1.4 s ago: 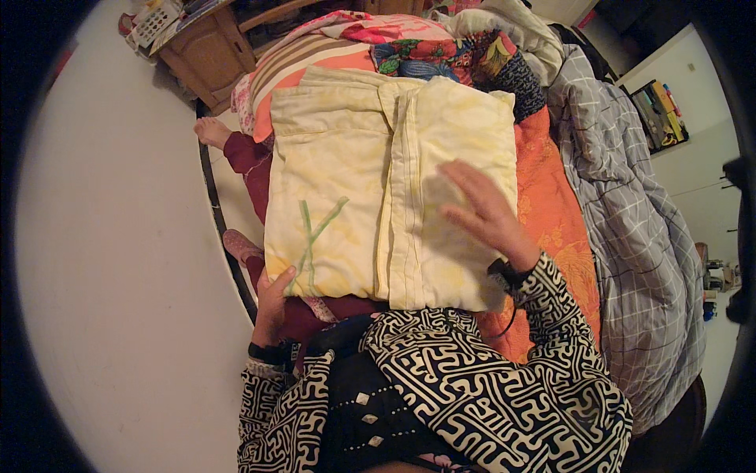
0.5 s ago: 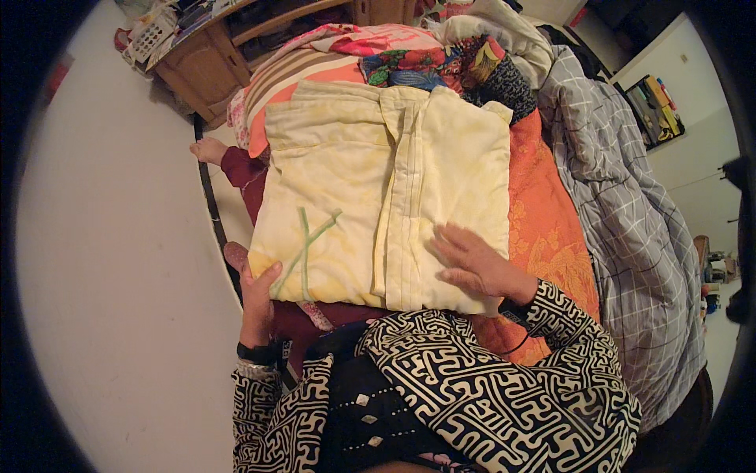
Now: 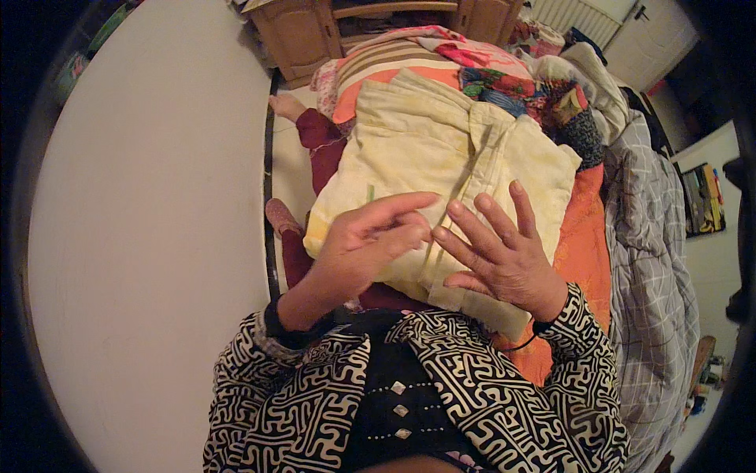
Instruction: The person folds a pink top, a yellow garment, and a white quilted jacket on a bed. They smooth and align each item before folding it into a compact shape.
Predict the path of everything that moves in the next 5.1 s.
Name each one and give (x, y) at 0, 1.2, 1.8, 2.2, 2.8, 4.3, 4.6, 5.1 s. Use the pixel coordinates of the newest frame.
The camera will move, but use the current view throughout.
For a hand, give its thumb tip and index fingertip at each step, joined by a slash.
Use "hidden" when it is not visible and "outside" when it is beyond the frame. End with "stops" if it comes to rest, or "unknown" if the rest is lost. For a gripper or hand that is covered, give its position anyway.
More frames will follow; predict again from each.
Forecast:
yellow floral cloth: (443, 177) (443, 177) (455, 200) (452, 203) (431, 191) stops
left hand: (410, 232)/(423, 200) (432, 219)/(441, 224) (454, 315)/(479, 290) (450, 320)/(471, 289) (368, 161)/(390, 192) (341, 265)/(330, 150) (338, 256)/(328, 146) (305, 235)/(322, 172)
right hand: (451, 280)/(436, 227) (450, 267)/(419, 246) (502, 279)/(498, 240) (524, 175)/(534, 150) (531, 218)/(536, 195) (530, 221)/(539, 196) unknown

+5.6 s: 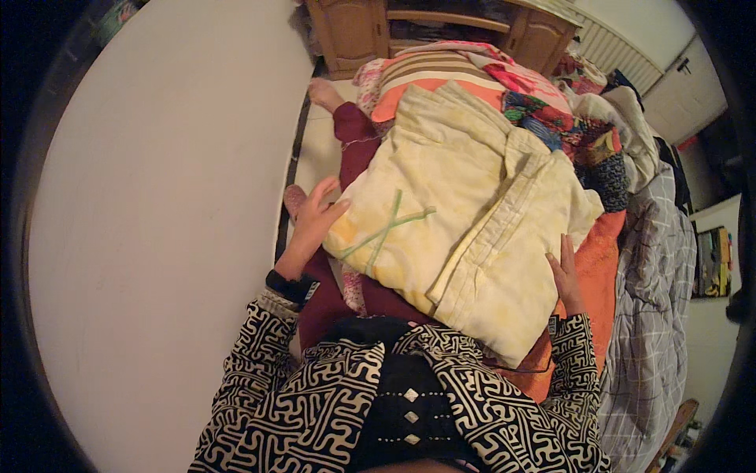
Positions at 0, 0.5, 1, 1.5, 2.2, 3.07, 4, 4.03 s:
yellow floral cloth: (467, 219) (474, 217) (543, 236) (529, 242) (516, 170) (459, 182) (446, 166) (445, 166)
left hand: (346, 203)/(334, 178) (361, 222)/(365, 209) (510, 353)/(537, 329) (484, 358)/(522, 330) (370, 117)/(365, 61) (375, 225)/(363, 203) (368, 232)/(359, 206) (366, 230)/(357, 205)
right hand: (549, 256)/(564, 237) (564, 272)/(555, 265) (563, 278)/(551, 266) (576, 240)/(558, 232) (613, 197)/(597, 175) (514, 250)/(505, 267) (524, 188)/(538, 164) (523, 188)/(537, 161)

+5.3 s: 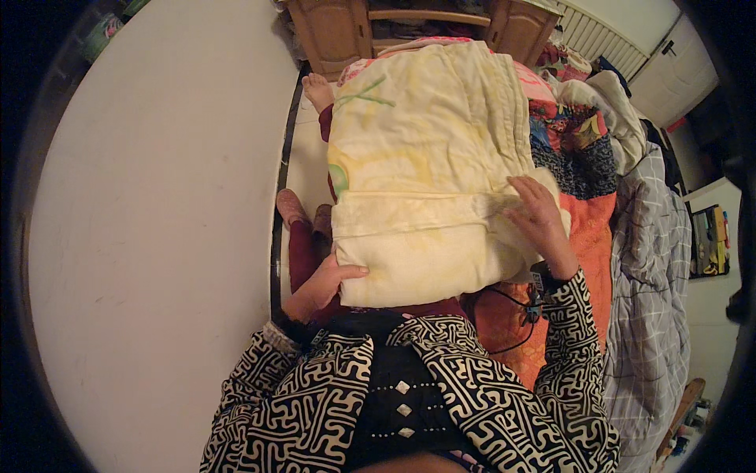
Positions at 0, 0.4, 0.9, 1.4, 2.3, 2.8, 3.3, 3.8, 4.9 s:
yellow floral cloth: (431, 177) (430, 179) (426, 177) (416, 188) (414, 188) (419, 182) (412, 178) (418, 214) (422, 235)
left hand: (367, 275)/(373, 248) (365, 264)/(372, 249) (337, 242)/(351, 221) (317, 272)/(318, 253) (384, 260)/(384, 215) (408, 276)/(414, 238) (412, 274)/(418, 238) (408, 263)/(411, 236) (316, 232)/(307, 217)
right hand: (511, 215)/(512, 183) (517, 240)/(530, 211) (543, 250)/(540, 239) (531, 263)/(525, 260) (500, 266)/(503, 239) (520, 92)/(523, 96) (467, 102)/(464, 97) (522, 238)/(511, 217) (551, 260)/(553, 229)

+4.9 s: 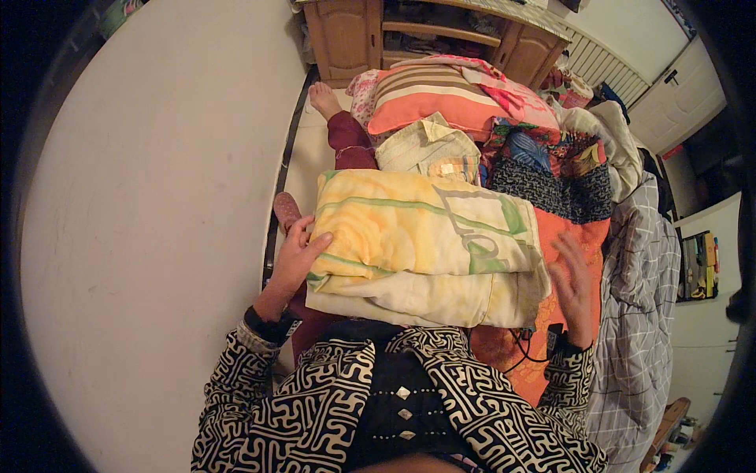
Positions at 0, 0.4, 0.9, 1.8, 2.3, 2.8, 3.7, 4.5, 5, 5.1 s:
yellow floral cloth: (425, 246) (418, 247) (420, 262) (417, 265) (421, 261) (424, 255) (448, 221) stops
white cloth with purple spots: (608, 136) (608, 136) (608, 136) (608, 136) (608, 136) (608, 136) (617, 145) (600, 157) (655, 135) (650, 107)
left hand: (326, 235)/(316, 220) (326, 246)/(332, 227) (330, 294)/(328, 271) (374, 281)/(368, 242) (330, 262)/(335, 251) (318, 258)/(327, 241) (401, 216)/(409, 176) (422, 229)/(425, 198) (420, 226)/(421, 196) (416, 211)/(416, 197)
right hand: (543, 277)/(547, 249) (510, 301)/(505, 281) (507, 316)/(504, 303) (492, 288)/(504, 257) (517, 268)/(509, 263) (523, 254)/(510, 245) (624, 189)/(633, 185) (610, 201)/(612, 203) (717, 153)/(714, 133) unknown

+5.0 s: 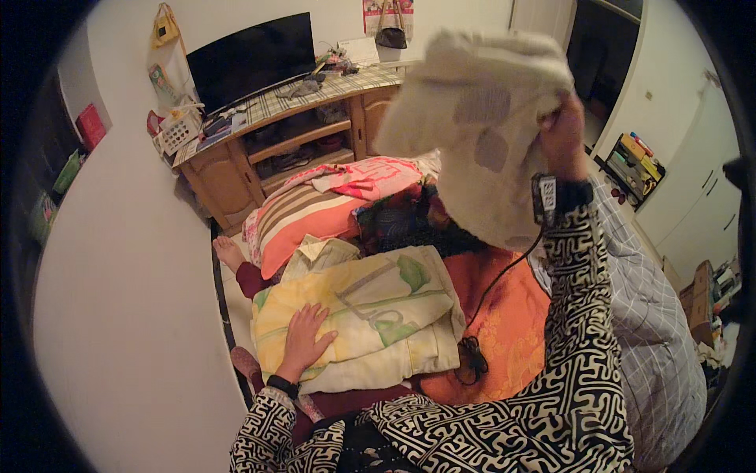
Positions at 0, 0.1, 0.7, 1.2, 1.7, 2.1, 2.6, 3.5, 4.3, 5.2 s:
white cloth with purple spots: (484, 130) (443, 127) (308, 324) (310, 330) (292, 305) (388, 253) (387, 273) (372, 300) (352, 311) (367, 310)
left hand: (335, 334)/(325, 310) (324, 325)/(322, 313) (238, 355)/(258, 339) (231, 403)/(244, 380) (182, 325)/(186, 310) (232, 260)/(218, 241) (322, 346)/(309, 311) (276, 394)/(269, 372) (313, 404)/(287, 383) (310, 398)/(289, 387)
right hand: (547, 91)/(535, 75) (527, 65)/(508, 26) (413, 326)/(405, 295) (350, 344)/(332, 287) (350, 215)/(342, 203) (562, 244)/(548, 237) (535, 295)/(523, 291) (506, 299)/(504, 296) (357, 370)/(351, 343) (458, 286)/(469, 267)

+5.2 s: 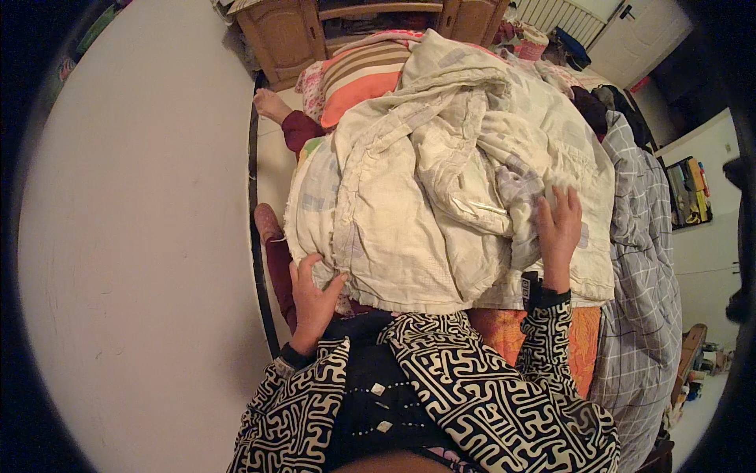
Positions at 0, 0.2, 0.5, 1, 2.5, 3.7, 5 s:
white cloth with purple spots: (455, 189) (455, 184) (453, 183) (452, 184) (440, 202) (409, 219) (430, 221)
left hand: (343, 279)/(322, 261) (340, 276)/(328, 266) (343, 271)/(329, 264) (331, 268)/(319, 256) (374, 263)/(386, 252) (352, 312)/(353, 272) (349, 304)/(356, 273)
right hand: (542, 201)/(557, 187) (466, 216)/(479, 197) (501, 176)/(500, 173) (492, 161)/(487, 149) (391, 317)/(377, 271) (408, 309)/(385, 292) (401, 337)/(385, 321)

